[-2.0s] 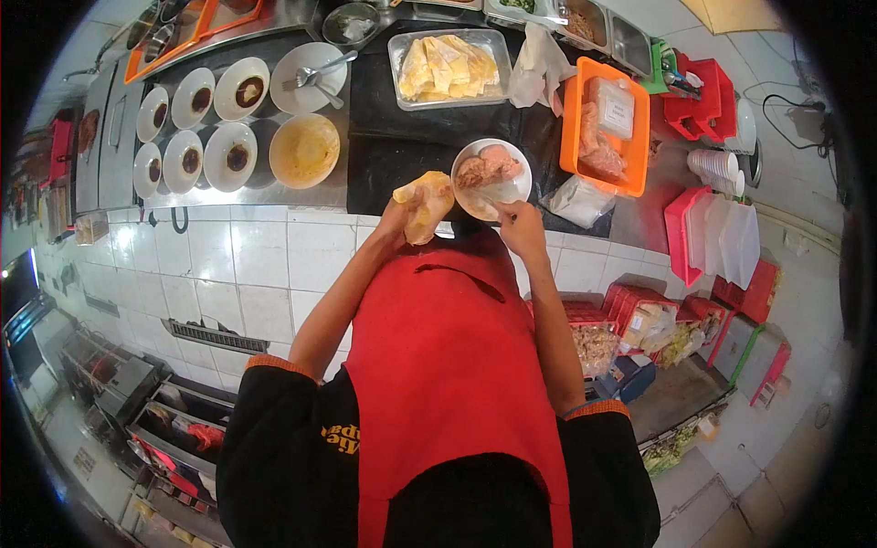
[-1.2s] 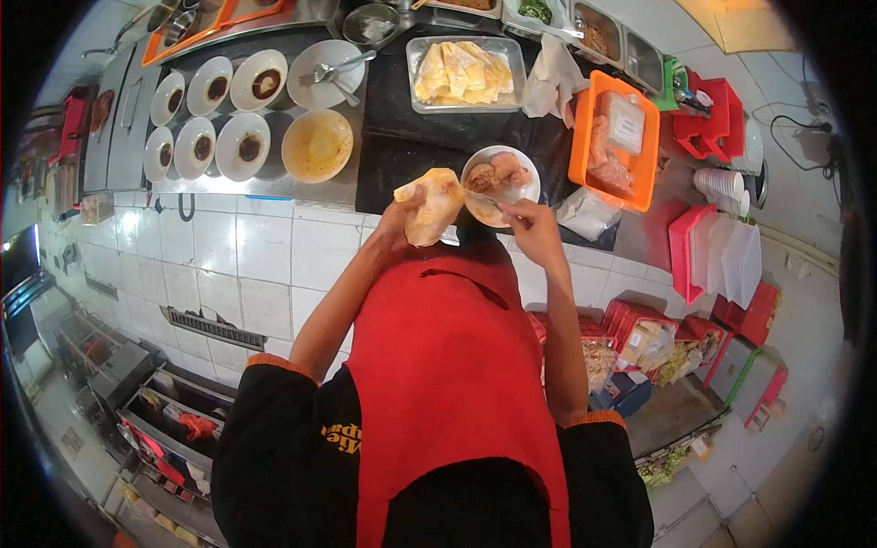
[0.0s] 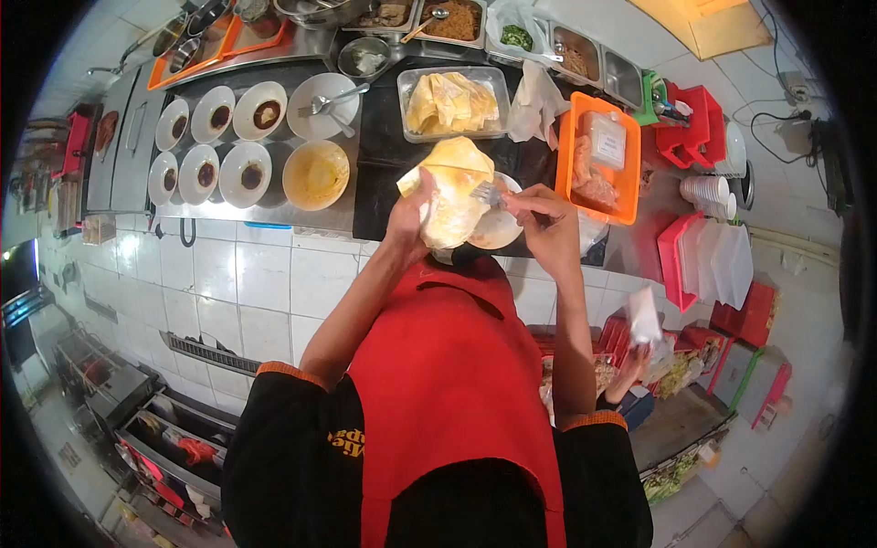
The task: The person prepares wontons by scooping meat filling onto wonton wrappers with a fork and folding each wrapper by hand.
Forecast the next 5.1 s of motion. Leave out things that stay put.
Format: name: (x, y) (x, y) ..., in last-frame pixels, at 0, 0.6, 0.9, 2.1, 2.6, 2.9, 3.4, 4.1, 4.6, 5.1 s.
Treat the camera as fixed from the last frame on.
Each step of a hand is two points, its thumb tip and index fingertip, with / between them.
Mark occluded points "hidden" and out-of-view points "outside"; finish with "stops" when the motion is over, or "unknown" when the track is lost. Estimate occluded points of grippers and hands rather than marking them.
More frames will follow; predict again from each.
stack of yellow wonton wrappers: (451, 189) (463, 185) (408, 223) (428, 232) (440, 220) (435, 200) (445, 201) (454, 193) (411, 229) (423, 235)
metal fork: (504, 199) (454, 213) (504, 224) (484, 234) (488, 205) (515, 208) (504, 203) (459, 205) (502, 226) (490, 224)
left hand: (423, 168)/(454, 169) (454, 196)/(462, 183) (392, 207)/(420, 202) (419, 216)/(436, 214) (420, 193)/(450, 193) (414, 179)/(435, 179) (415, 175)/(447, 174) (435, 180)/(458, 177) (398, 217)/(419, 216) (412, 221)/(431, 224)
right hand: (517, 211)/(505, 194) (460, 227)/(469, 206) (505, 233)/(500, 222) (506, 242)/(496, 232) (500, 216)/(494, 207) (533, 223)/(523, 212) (519, 215)/(504, 198) (467, 214)/(481, 202) (511, 233)/(504, 224) (498, 236)/(493, 228)

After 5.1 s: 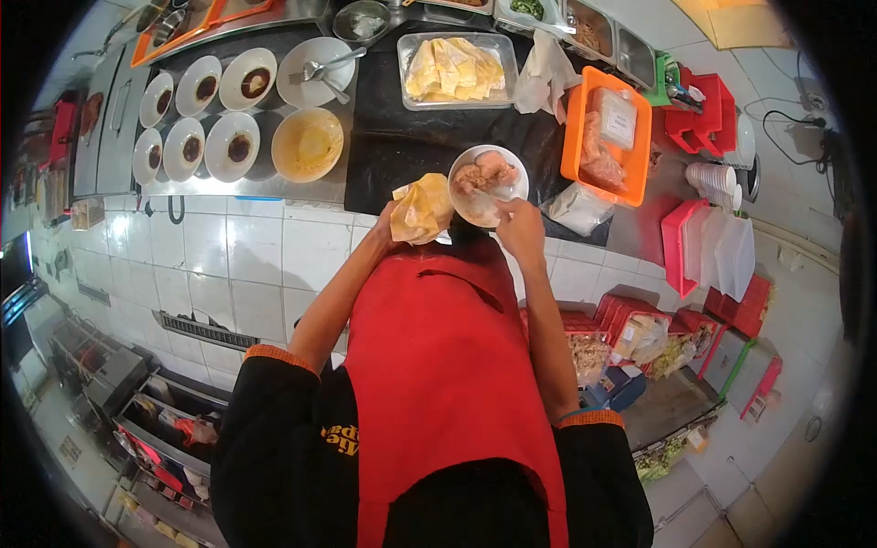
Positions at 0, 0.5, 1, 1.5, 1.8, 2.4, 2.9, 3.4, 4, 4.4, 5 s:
stack of yellow wonton wrappers: (421, 208) (421, 206) (423, 193) (434, 174) (445, 176) (461, 175) (432, 185) (422, 211) stops
metal fork: (493, 199) (486, 206) (490, 190) (512, 176) (515, 179) (531, 185) (457, 204) (500, 211) (490, 210) (497, 204) (491, 201)
left hand: (409, 193)/(429, 196) (410, 188)/(431, 193) (405, 175)/(437, 175) (415, 152)/(441, 153) (420, 154)/(450, 155) (426, 144)/(467, 148) (401, 161)/(440, 164) (410, 187)/(437, 193) stops
right hand: (502, 212)/(496, 203) (497, 216)/(491, 212) (505, 203)/(496, 189) (540, 197)/(526, 182) (536, 200)/(519, 183) (534, 201)/(537, 181) (474, 226)/(470, 200) (511, 218)/(504, 213) (502, 221)/(494, 216) (510, 219)/(502, 211) (501, 213)/(492, 202)

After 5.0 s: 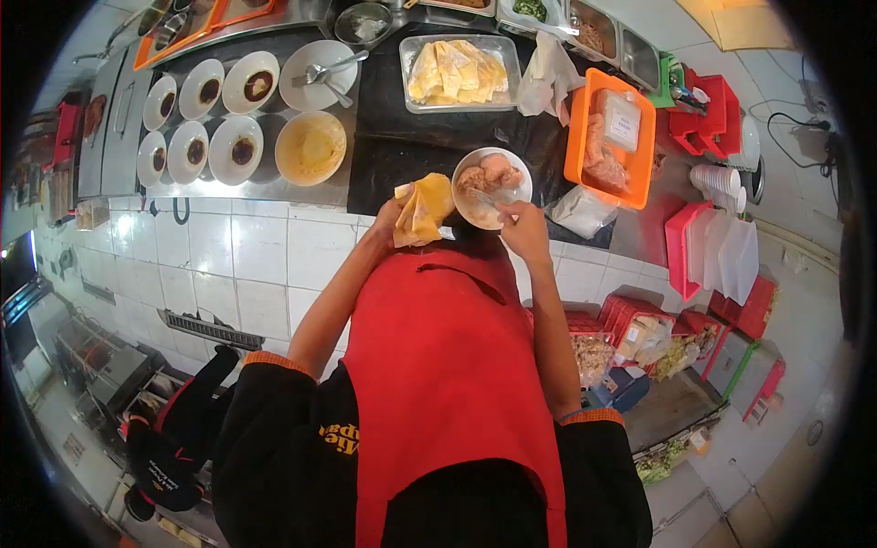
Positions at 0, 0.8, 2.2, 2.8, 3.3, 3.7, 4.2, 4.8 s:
stack of yellow wonton wrappers: (422, 208) (438, 184) (438, 187) (426, 214) (426, 212) (426, 210) (428, 202) (447, 187)
metal fork: (493, 204) (506, 183) (423, 222) (498, 205) (483, 206) (487, 197) (490, 189) (506, 179)
left hand: (410, 185)/(435, 194) (405, 163)/(446, 166) (408, 161)/(446, 167) (415, 187)/(439, 199) (416, 185)/(440, 196) (416, 184)/(441, 193) (405, 172)/(438, 181) (418, 162)/(452, 162)
right hand: (503, 217)/(494, 205) (524, 199)/(519, 186) (446, 230)/(443, 207) (505, 213)/(496, 204) (501, 216)/(492, 211) (503, 210)/(493, 202) (506, 203)/(496, 187) (533, 191)/(518, 176)

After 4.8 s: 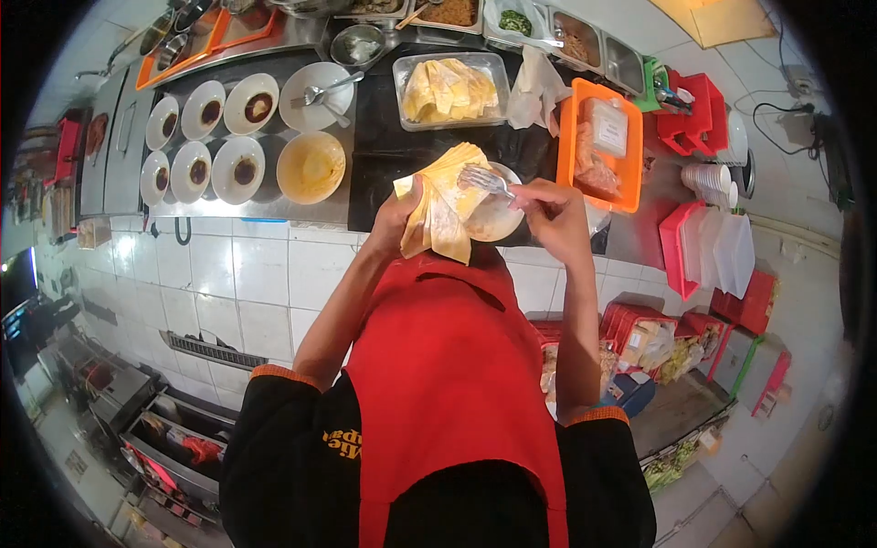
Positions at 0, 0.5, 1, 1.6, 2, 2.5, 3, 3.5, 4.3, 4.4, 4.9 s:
stack of yellow wonton wrappers: (444, 199) (437, 189) (454, 200) (449, 201) (454, 201) (444, 185) (452, 190) (461, 198) (421, 229) (424, 227) (425, 223)
metal fork: (499, 188) (497, 188) (512, 203) (513, 215) (516, 206) (508, 198) (511, 187) (512, 193) (480, 214) (483, 215) (482, 223)
left hand: (415, 175)/(447, 175) (396, 164)/(443, 161) (423, 168)/(466, 173) (421, 169)/(462, 175) (427, 167)/(467, 174) (419, 162)/(453, 162) (416, 169)/(458, 168) (428, 168)/(467, 171) (407, 203)/(432, 212) (410, 201)/(435, 209) (410, 197)/(437, 205)
right hand: (526, 198)/(510, 185) (522, 209)/(502, 191) (517, 215)/(516, 206) (532, 227)/(522, 212) (534, 223)/(524, 207) (534, 219)/(524, 205) (524, 209)/(511, 190) (508, 212)/(512, 189) (495, 221)/(488, 212) (496, 225)/(489, 216) (495, 232)/(486, 226)

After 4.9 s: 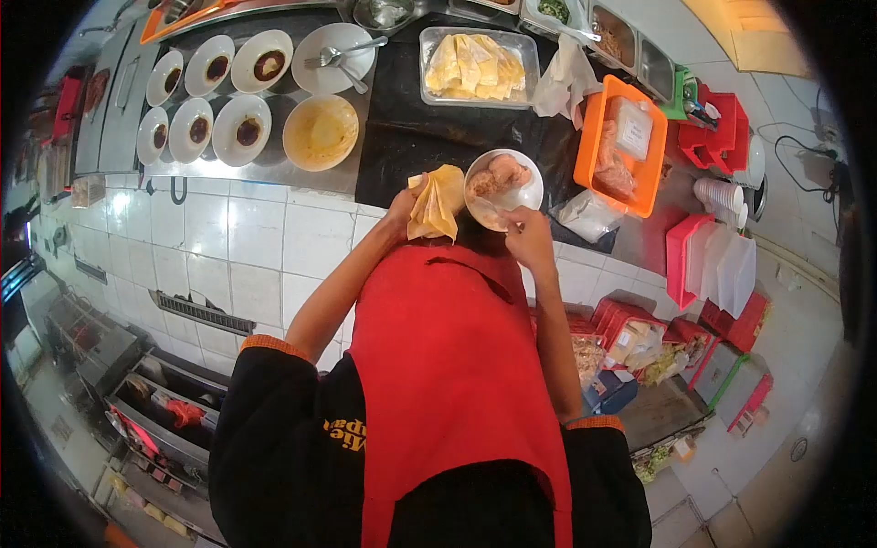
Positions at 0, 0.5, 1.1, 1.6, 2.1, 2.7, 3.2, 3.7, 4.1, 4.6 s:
stack of yellow wonton wrappers: (436, 201) (437, 198) (443, 182) (454, 176) (443, 154) (441, 178) (425, 203) (433, 207) (433, 207) (442, 198)
metal fork: (496, 210) (495, 201) (510, 185) (522, 169) (542, 187) (491, 205) (509, 204) (492, 196) (494, 188) (502, 187)
left hand: (423, 173)/(450, 184) (427, 170)/(453, 183) (419, 151)/(453, 160) (426, 144)/(464, 149) (398, 124)/(449, 123) (410, 145)/(451, 154) (409, 174)/(441, 184) (427, 179)/(453, 194) (426, 179)/(451, 192) (417, 163)/(458, 174)
right hand: (509, 221)/(500, 212) (513, 212)/(503, 202) (523, 194)/(514, 180) (538, 185)/(526, 170) (553, 199)/(549, 182) (498, 216)/(488, 194) (517, 220)/(511, 212) (507, 209)/(500, 202) (509, 205)/(500, 200) (516, 206)/(507, 191)

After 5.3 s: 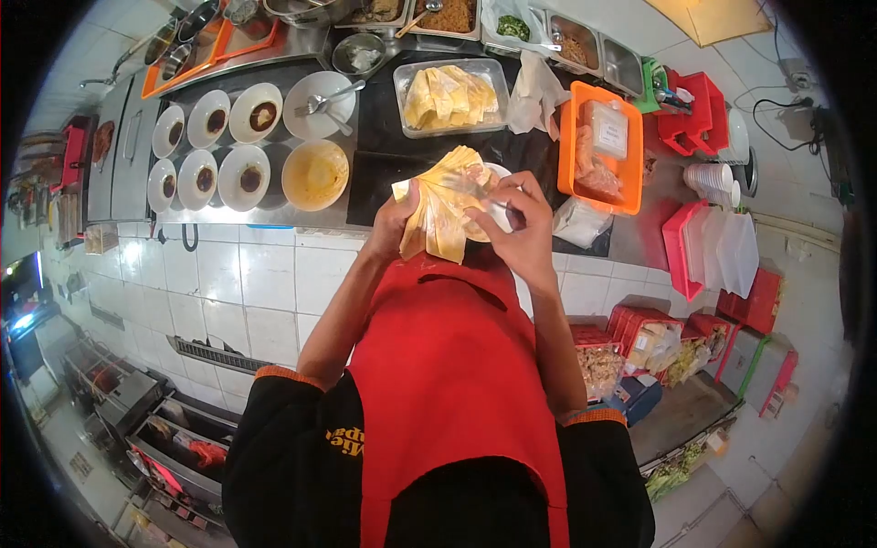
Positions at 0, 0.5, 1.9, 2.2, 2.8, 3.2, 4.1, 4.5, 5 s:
stack of yellow wonton wrappers: (443, 201) (436, 200) (447, 202) (444, 194) (467, 212) (460, 207) (418, 241) (419, 242) (419, 232)
metal fork: (480, 192) (495, 188) (509, 181) (503, 190) (524, 165) (522, 189) (487, 220) (488, 209) (491, 219)
left hand: (411, 177)/(449, 181) (393, 177)/(433, 176) (401, 182)/(444, 177) (392, 167)/(448, 160) (438, 182)/(468, 186) (422, 170)/(466, 177) (399, 216)/(426, 219) (400, 215)/(427, 219) (400, 202)/(429, 209)
right hand: (476, 214)/(486, 199) (531, 210)/(513, 184) (546, 199)/(526, 182) (529, 204)/(506, 191) (515, 196)/(523, 188) (497, 215)/(510, 201) (501, 232)/(491, 222) (499, 222)/(491, 213) (514, 235)/(503, 223)

